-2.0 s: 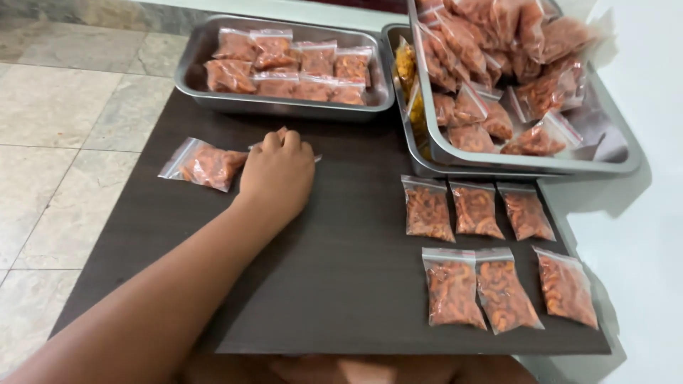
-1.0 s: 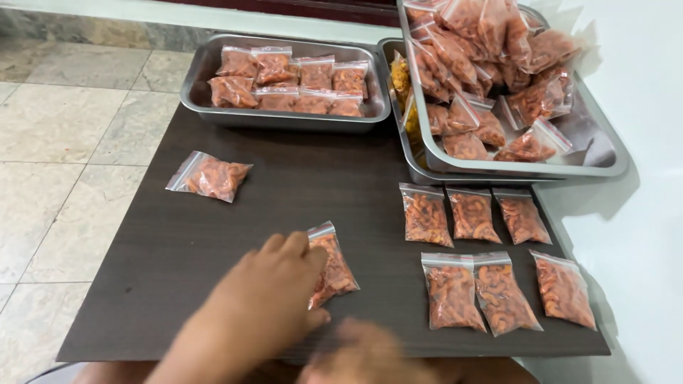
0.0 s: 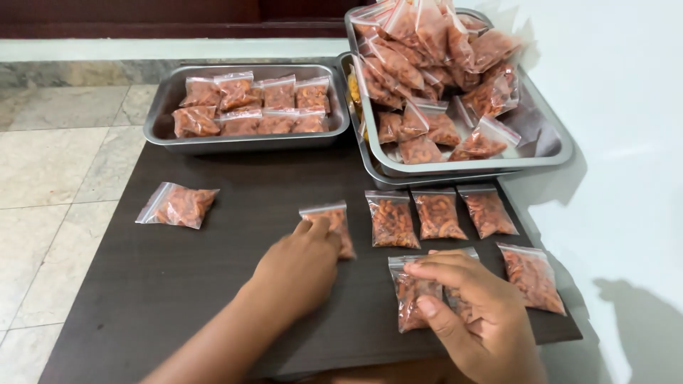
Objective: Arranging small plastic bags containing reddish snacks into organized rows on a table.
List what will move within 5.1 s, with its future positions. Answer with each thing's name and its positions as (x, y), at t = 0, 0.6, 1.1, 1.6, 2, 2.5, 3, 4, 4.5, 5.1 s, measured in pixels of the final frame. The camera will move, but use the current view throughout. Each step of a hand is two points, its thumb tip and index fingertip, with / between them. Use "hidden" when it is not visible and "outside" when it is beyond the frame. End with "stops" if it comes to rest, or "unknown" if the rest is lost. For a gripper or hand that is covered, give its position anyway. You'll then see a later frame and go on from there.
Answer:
small zip bag of reddish snacks: (179, 206) (178, 204) (315, 300) (315, 313) (289, 279) (277, 230) (284, 234) (260, 224) stops
small zip bag of reddish snacks: (483, 141) (483, 141) (483, 141) (483, 141) (483, 141) (483, 141) (483, 141) (483, 141) (483, 141) (495, 120)
left hand: (322, 260)/(334, 242) (195, 238)/(205, 205) (282, 329)/(284, 278) (303, 322)/(308, 289) (292, 287)/(262, 246) (282, 237)/(270, 215) (259, 226)/(240, 221) (470, 293)/(447, 302) unknown
right hand: (424, 299)/(410, 271) (363, 344)/(359, 309) (341, 327)/(320, 307) (333, 333)/(346, 291) (343, 301)/(369, 250) (378, 302)/(380, 267) (407, 305)/(407, 274) (456, 291)/(454, 258) (523, 132)/(530, 91) (510, 115)/(518, 120)

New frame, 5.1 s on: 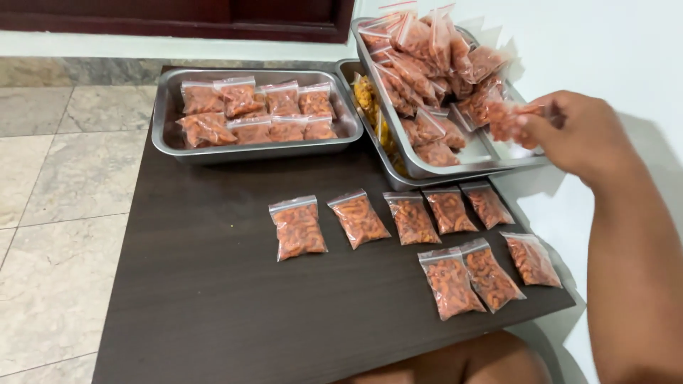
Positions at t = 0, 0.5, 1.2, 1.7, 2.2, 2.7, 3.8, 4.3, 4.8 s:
small zip bag of reddish snacks: (510, 123) (437, 316) (427, 288) (408, 302) (407, 316) (392, 317) (403, 319) (401, 306) (402, 319)
left hand: (427, 371)/(403, 377) (419, 317)/(414, 309) (438, 336)/(445, 325) (402, 312)/(398, 309) (399, 317)/(372, 265) (371, 302)/(366, 318) (388, 307)/(378, 326) (384, 302)/(370, 334) (393, 301)/(395, 290)
right hand: (524, 119)/(526, 123) (447, 297)/(448, 310) (438, 309)/(415, 301) (421, 300)/(426, 281) (409, 300)/(405, 302) (420, 285)/(416, 284) (408, 302)/(407, 301) (429, 278)/(425, 275) (410, 307)/(406, 303)

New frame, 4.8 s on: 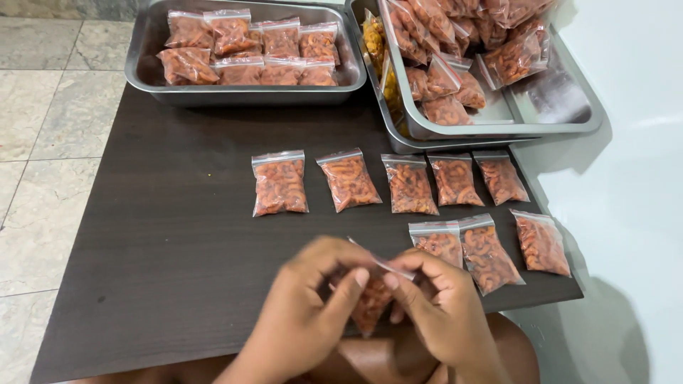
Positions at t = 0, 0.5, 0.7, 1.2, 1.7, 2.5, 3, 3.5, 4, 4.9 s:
small zip bag of reddish snacks: (280, 183) (280, 183) (280, 183) (280, 183) (280, 183) (325, 270) (349, 271) (344, 305) (342, 281) (365, 290)
small zip bag of reddish snacks: (370, 292) (351, 292) (352, 273) (194, 225) (155, 199) stops
left hand: (362, 271)/(368, 260) (334, 261)/(329, 268) (372, 294)/(356, 296) (221, 261)/(208, 246) (308, 245)/(289, 187) (330, 273)/(289, 198) (350, 294)/(326, 201) (343, 277)/(351, 290) (328, 264)/(327, 271) (359, 269)/(363, 276)
right hand: (388, 279)/(386, 274) (379, 277)/(377, 277) (375, 271)/(371, 273) (409, 271)/(405, 248) (409, 269)/(401, 253) (356, 292)/(353, 274) (377, 266)/(368, 266) (370, 274)/(364, 279) (395, 259)/(389, 257) (378, 272)/(374, 270)

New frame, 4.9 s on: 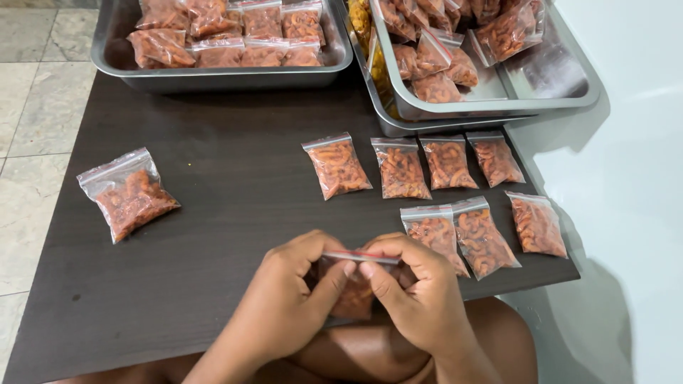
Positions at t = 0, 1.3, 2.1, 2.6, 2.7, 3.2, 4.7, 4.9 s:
small zip bag of reddish snacks: (353, 284) (345, 295) (319, 269) (307, 269) (297, 272) (276, 283) (73, 285) (73, 285)
small zip bag of reddish snacks: (128, 195) (128, 195) (128, 195) (125, 173) (116, 174) stops
small zip bag of reddish snacks: (433, 237) (433, 237) (433, 237) (433, 237) (433, 237) (433, 237) (383, 258) (368, 275)
left hand: (347, 261)/(352, 268) (335, 271)/(334, 237) (219, 239)/(190, 198) (164, 234)/(127, 177) (199, 235)/(165, 182) (258, 260)/(251, 269) (339, 279)/(339, 246) (336, 268)/(344, 237)
right hand: (367, 264)/(363, 262) (357, 270)/(354, 271) (373, 264)/(363, 237) (313, 331)/(316, 313) (302, 336)/(301, 312) (294, 347)/(296, 326) (374, 261)/(380, 247) (358, 272)/(355, 264)

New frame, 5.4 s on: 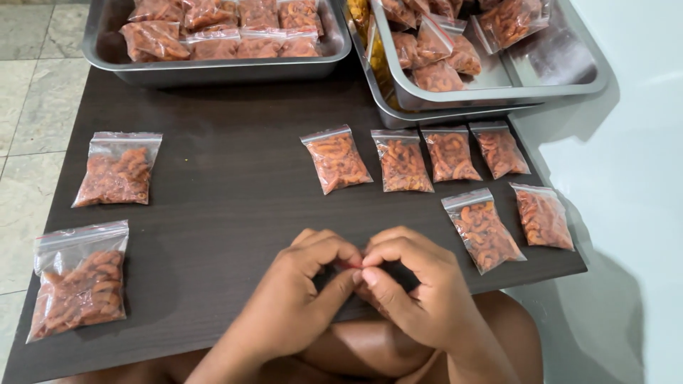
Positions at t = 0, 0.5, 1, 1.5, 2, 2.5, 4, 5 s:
small zip bag of reddish snacks: (365, 279) (378, 292) (367, 270) (361, 261) (352, 275) (369, 276) (193, 164) (178, 166)
small zip bag of reddish snacks: (483, 231) (483, 231) (483, 231) (483, 231) (483, 231) (483, 231) (415, 241) (378, 287)
left hand: (357, 272)/(360, 274) (354, 286)/(351, 293) (351, 270)/(342, 294) (332, 245)/(342, 244) (338, 252)/(325, 266) (336, 253)/(347, 229) (249, 231)/(203, 179) (361, 274)/(359, 275)
right hand: (369, 268)/(368, 267) (386, 260)/(387, 276) (402, 234)/(400, 237) (373, 258)/(374, 243) (404, 236)/(400, 236) (379, 257)/(376, 255) (421, 264)/(428, 238) (393, 273)/(376, 252)

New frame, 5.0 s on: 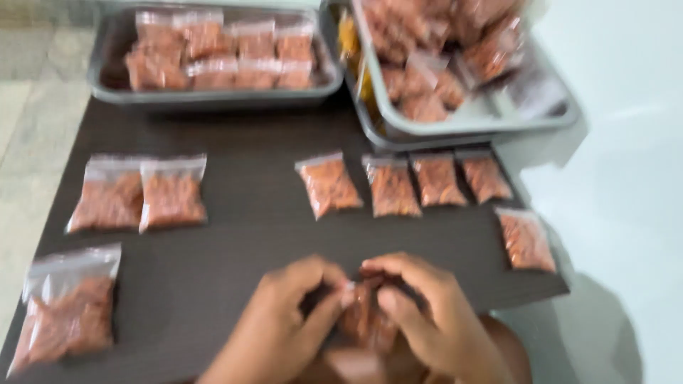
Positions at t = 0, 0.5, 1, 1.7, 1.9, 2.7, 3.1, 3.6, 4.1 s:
small zip bag of reddish snacks: (329, 186) (329, 186) (329, 186) (329, 186) (329, 186) (329, 186) (331, 183) (350, 253) (375, 287)
small zip bag of reddish snacks: (368, 310) (377, 304) (365, 282) (301, 291) (224, 284) (163, 270) stops
left hand: (352, 297)/(350, 298) (356, 302)/(351, 310) (337, 285)/(352, 305) (283, 262)/(280, 261) (203, 254)/(171, 236) (326, 313)/(309, 269) (324, 317)/(312, 274) (322, 291)/(346, 246) (348, 293)/(352, 288)
right hand: (382, 296)/(366, 275) (395, 271)/(390, 276) (358, 302)/(359, 285) (392, 263)/(390, 265) (401, 257)/(399, 256) (361, 257)/(379, 207) (319, 260)/(320, 214) (349, 290)/(350, 281) (362, 311)/(361, 281)

